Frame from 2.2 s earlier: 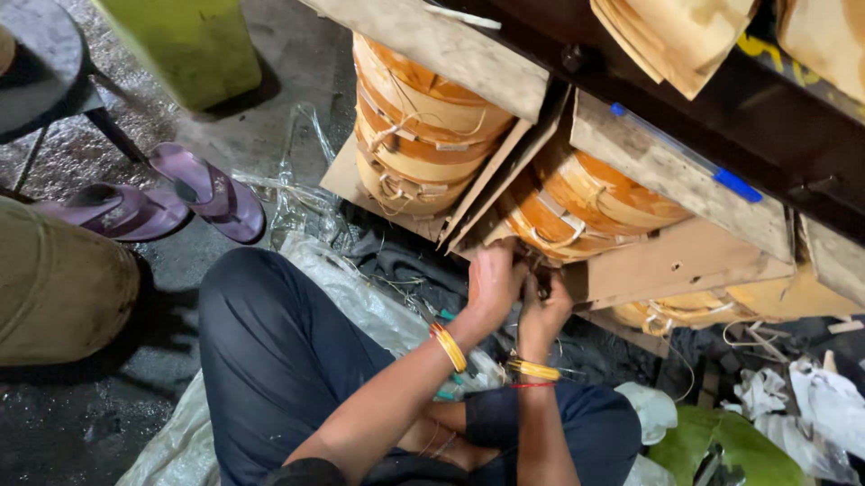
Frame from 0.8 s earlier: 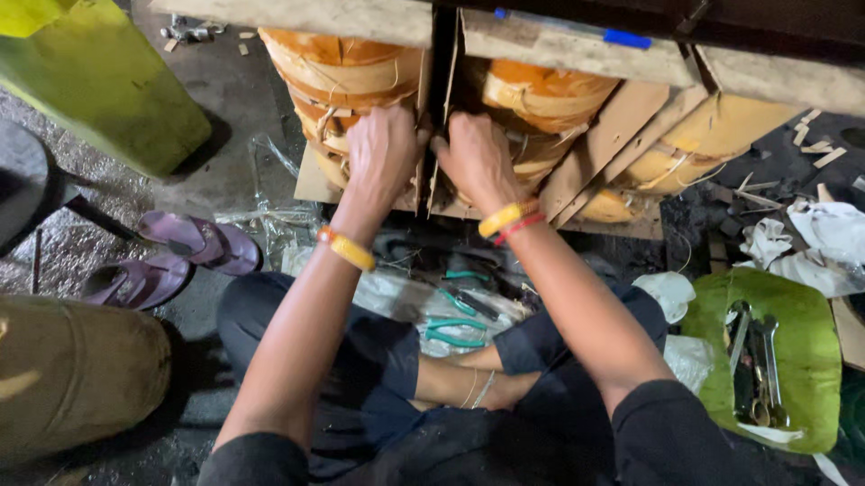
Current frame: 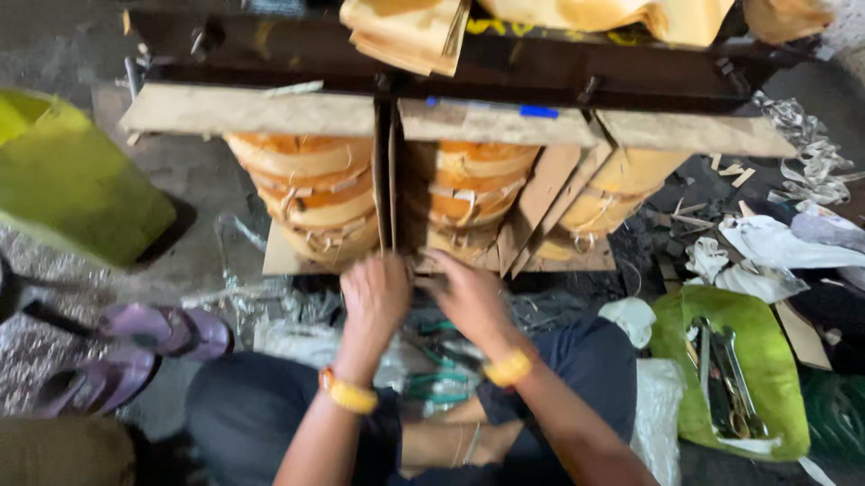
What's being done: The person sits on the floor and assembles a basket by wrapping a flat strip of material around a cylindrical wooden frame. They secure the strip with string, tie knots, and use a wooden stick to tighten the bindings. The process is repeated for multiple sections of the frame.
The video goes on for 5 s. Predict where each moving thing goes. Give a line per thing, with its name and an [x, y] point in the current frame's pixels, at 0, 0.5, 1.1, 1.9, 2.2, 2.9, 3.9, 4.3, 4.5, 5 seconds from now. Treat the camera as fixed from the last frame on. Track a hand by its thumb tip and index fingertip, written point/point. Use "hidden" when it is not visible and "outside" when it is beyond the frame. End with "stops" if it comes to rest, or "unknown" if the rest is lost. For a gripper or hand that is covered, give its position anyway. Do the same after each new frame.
long tan stick: hidden hidden hidden outside [406, 373] [788, 351] [650, 285] [647, 280] [641, 279] [666, 282]
brown cardboard divider sheet: [537, 203] [523, 188] [540, 218] [540, 218] [540, 218] [540, 218] [506, 194] [515, 192] stops
brown cardboard divider sheet: [564, 203] [551, 182] [566, 204] [566, 204] [566, 204] [566, 204] [536, 204] [539, 203] [537, 205] [533, 206]
left hand: [411, 255]/[397, 264] [514, 226]/[503, 227] [481, 322]/[482, 305] outside [542, 381]/[557, 339] [609, 289]/[605, 280] [496, 292]/[494, 280] [505, 291]/[502, 276] [505, 293]/[502, 277] [507, 302]/[498, 281]
right hand: [446, 276]/[440, 249] [530, 231]/[536, 230] [501, 249]/[501, 249] [451, 352]/[441, 335] [436, 371]/[429, 336] [743, 361]/[723, 353] [595, 284]/[595, 280] stops

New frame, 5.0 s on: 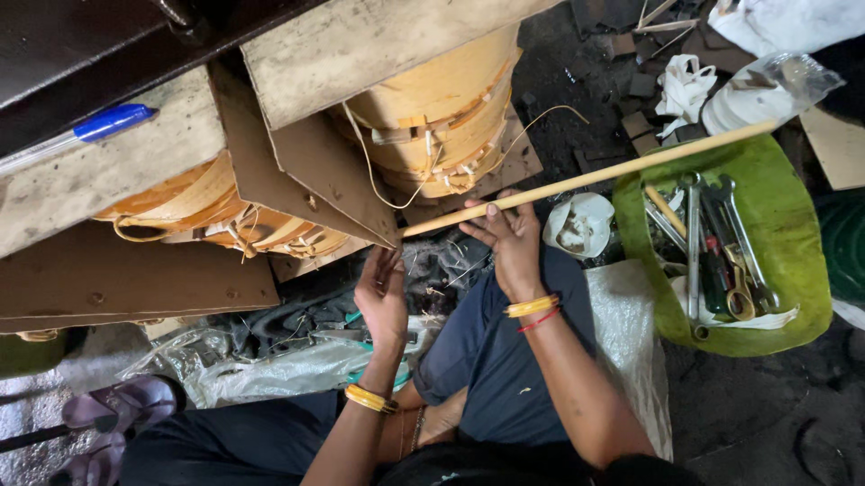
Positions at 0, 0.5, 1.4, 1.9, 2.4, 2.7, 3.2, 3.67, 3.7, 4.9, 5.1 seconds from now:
long tan stick: [588, 178] [547, 233] [620, 166] [601, 175] [602, 166] [572, 160] [577, 150] [499, 176] [497, 182] [413, 211] [412, 213]
brown cardboard divider sheet: [277, 175] [271, 181] [271, 181] [300, 190] [272, 184] [276, 182] [309, 165] [322, 173] [326, 179] [352, 141] [352, 141]
brown cardboard divider sheet: [331, 169] [328, 173] [328, 173] [343, 151] [336, 158] [333, 158] [337, 145] [341, 166] stops
left hand: [398, 267]/[383, 243] [415, 298]/[393, 258] [437, 244]/[444, 234] [402, 251]/[392, 230] [400, 254]/[389, 233] [405, 253]/[394, 233] [413, 270]/[394, 232] [398, 271]/[370, 228] [394, 272]/[369, 229] [305, 253]/[309, 246] [301, 254]/[307, 246]
right hand: [493, 205]/[497, 197] [629, 208]/[609, 192] [509, 198]/[512, 192] [499, 199]/[500, 195] [499, 195]/[500, 190] [489, 190]/[485, 185] [479, 188]/[479, 180] [475, 191]/[466, 182] [487, 186]/[474, 178] [462, 188]/[462, 178] [460, 193]/[459, 185]

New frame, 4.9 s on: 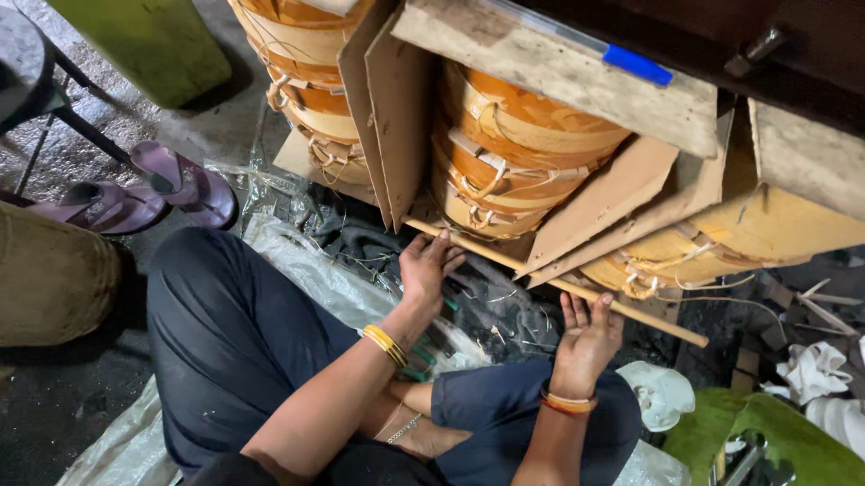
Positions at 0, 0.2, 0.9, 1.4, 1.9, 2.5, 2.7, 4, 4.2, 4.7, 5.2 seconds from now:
long tan stick: [554, 281] [550, 281] [537, 285] [546, 282] [544, 288] [530, 287] [522, 282] [421, 221] [429, 222] [481, 242] [466, 233]
brown cardboard divider sheet: [362, 115] [362, 115] [362, 115] [371, 146] [377, 145] [427, 136] [434, 140] [431, 106] [458, 94] [501, 116] [501, 116]
brown cardboard divider sheet: [401, 119] [401, 119] [401, 119] [401, 119] [401, 119] [457, 132] [465, 136] [485, 127] [483, 120] [506, 137] [506, 137]
left hand: [444, 235]/[447, 231] [439, 232]/[444, 230] [437, 230]/[441, 233] [392, 250]/[382, 235] [396, 260]/[383, 241] [416, 236]/[418, 235] [417, 236]/[419, 234] [383, 215]/[377, 213] [389, 208]/[382, 210] [418, 213]/[421, 212] [428, 215]/[431, 208]
right hand: [609, 299]/[609, 290] [602, 301]/[602, 293] [596, 303]/[601, 294] [608, 298]/[606, 291] [597, 302]/[605, 290] [599, 305]/[604, 297] [596, 303]/[598, 296] [442, 230]/[434, 210] [431, 230]/[430, 209] [510, 255]/[518, 235] [507, 254]/[514, 234]

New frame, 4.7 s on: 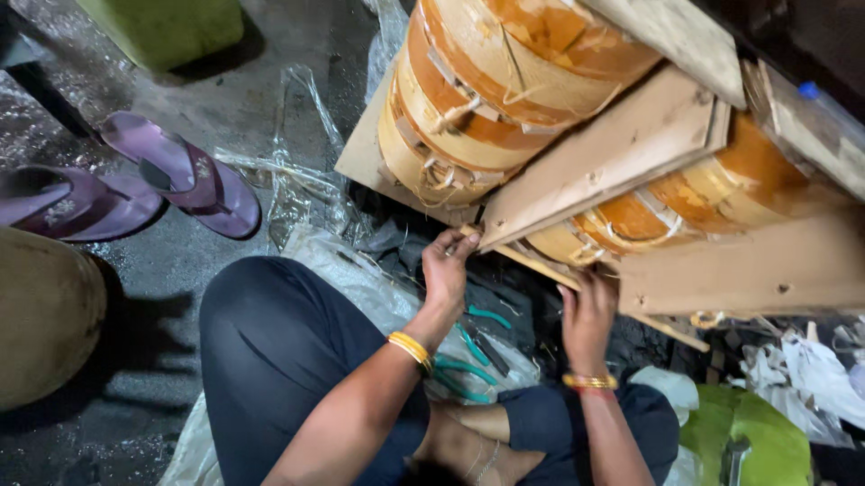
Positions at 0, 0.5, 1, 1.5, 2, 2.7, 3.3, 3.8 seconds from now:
long tan stick: [584, 288] [560, 274] [530, 267] [537, 265] [565, 290] stops
teal-handled cutting pliers: [459, 378] [459, 378] [459, 378] [459, 378] [458, 380] [576, 370] [590, 356] [597, 352]
left hand: [480, 239]/[479, 236] [491, 242]/[488, 233] [486, 240]/[486, 234] [470, 220]/[470, 224] [461, 249]/[462, 256] [394, 263]/[400, 259] [408, 227]/[415, 224] [414, 218]/[417, 219]
right hand: [568, 289]/[579, 272] [560, 286]/[571, 269] [551, 284]/[560, 273] [573, 291]/[589, 270] [467, 403]/[467, 372] [569, 363]/[571, 358] [579, 356]/[579, 350] [587, 350]/[588, 346]

